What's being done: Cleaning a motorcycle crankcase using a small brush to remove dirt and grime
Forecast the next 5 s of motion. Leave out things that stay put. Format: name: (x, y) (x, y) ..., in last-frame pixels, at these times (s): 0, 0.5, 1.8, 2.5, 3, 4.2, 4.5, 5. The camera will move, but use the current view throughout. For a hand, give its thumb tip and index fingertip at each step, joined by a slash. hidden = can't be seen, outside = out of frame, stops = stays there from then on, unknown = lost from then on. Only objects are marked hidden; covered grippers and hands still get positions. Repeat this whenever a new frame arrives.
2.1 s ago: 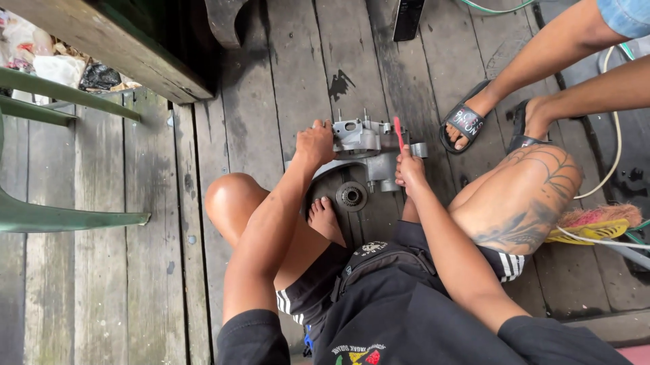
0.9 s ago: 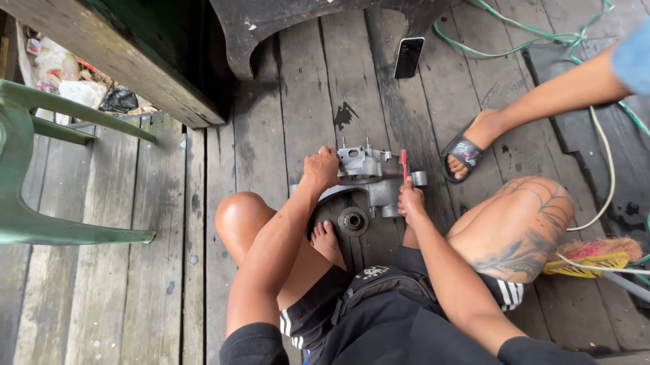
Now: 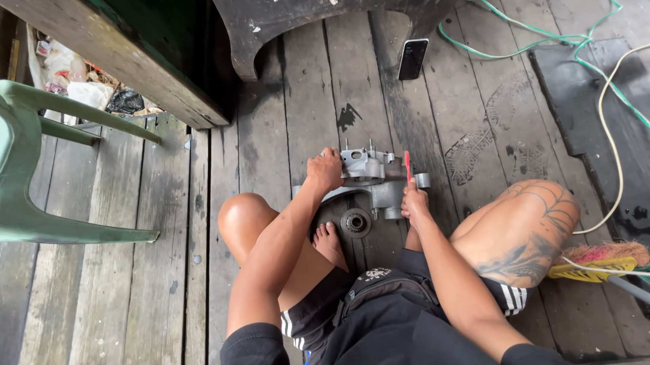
red toothbrush: (408, 168) (378, 160) (353, 150) (386, 152) (397, 160) (396, 180) (399, 182) (403, 173)
silver motorcycle crankcase: (368, 179) (363, 165) (350, 165) (357, 167) (371, 167) (364, 185) stops
left hand: (345, 184)/(330, 154) (348, 169)/(331, 140) (330, 170)/(319, 153) (333, 172)/(320, 155) (340, 167)/(327, 143) (335, 188)/(324, 162) stops
right hand: (414, 177)/(405, 194) (386, 171)/(383, 191) (366, 155)/(381, 172) (396, 159)/(397, 180) (404, 172)/(397, 191) (399, 192)/(390, 211) (402, 192)/(392, 209) (410, 181)/(402, 198)

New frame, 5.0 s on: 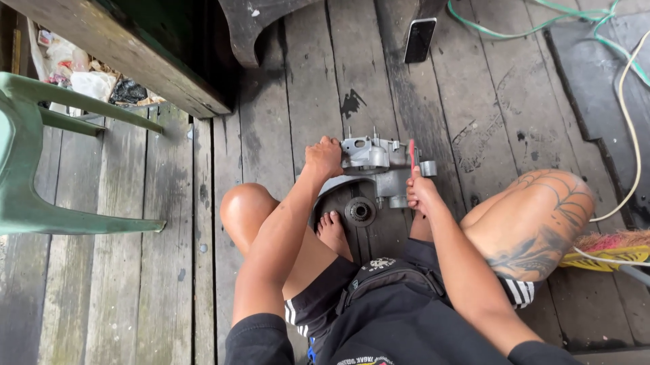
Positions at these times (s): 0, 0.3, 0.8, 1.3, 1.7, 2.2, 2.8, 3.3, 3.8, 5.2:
red toothbrush: (412, 157) (412, 161) (412, 160) (412, 160) (404, 158) (404, 157) (404, 158) (402, 162) (398, 162) (392, 167)
right hand: (419, 165)/(411, 184) (415, 169)/(408, 189) (416, 169)/(408, 188) (417, 169)/(409, 188) (409, 166)/(403, 188) (408, 165)/(402, 187) (408, 168)/(401, 189) (405, 174)/(396, 193) (402, 173)/(397, 195) (398, 179)/(390, 202)

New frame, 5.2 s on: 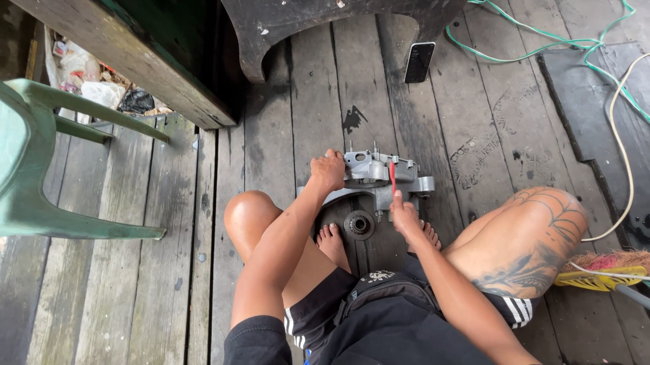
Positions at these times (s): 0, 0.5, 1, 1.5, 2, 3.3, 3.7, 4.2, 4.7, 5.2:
right hand: (398, 191)/(390, 214) (396, 187)/(388, 208) (400, 183)/(398, 206) (403, 179)/(401, 202) stops

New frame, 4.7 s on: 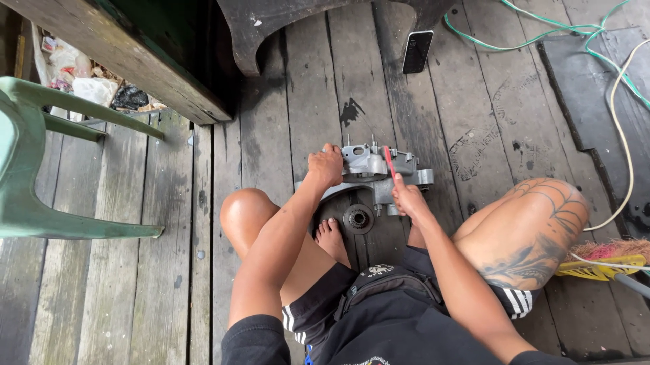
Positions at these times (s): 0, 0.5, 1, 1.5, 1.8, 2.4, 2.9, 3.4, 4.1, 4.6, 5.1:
red toothbrush: (391, 164) (394, 162) (396, 162) (392, 163) (396, 163) (389, 164) (392, 164) (397, 163) (378, 172) (375, 171) (384, 163)

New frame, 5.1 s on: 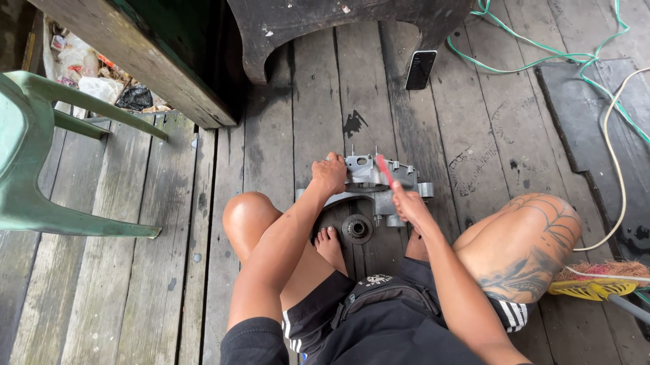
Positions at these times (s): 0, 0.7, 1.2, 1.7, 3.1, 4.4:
red toothbrush: (386, 171) (379, 175) (363, 175) (361, 172) (387, 175) (388, 175)
right hand: (397, 182)/(398, 205) (392, 183)/(398, 206) (377, 182)/(385, 205) (375, 179)/(381, 199) (395, 185)/(396, 209) (395, 185)/(393, 209)

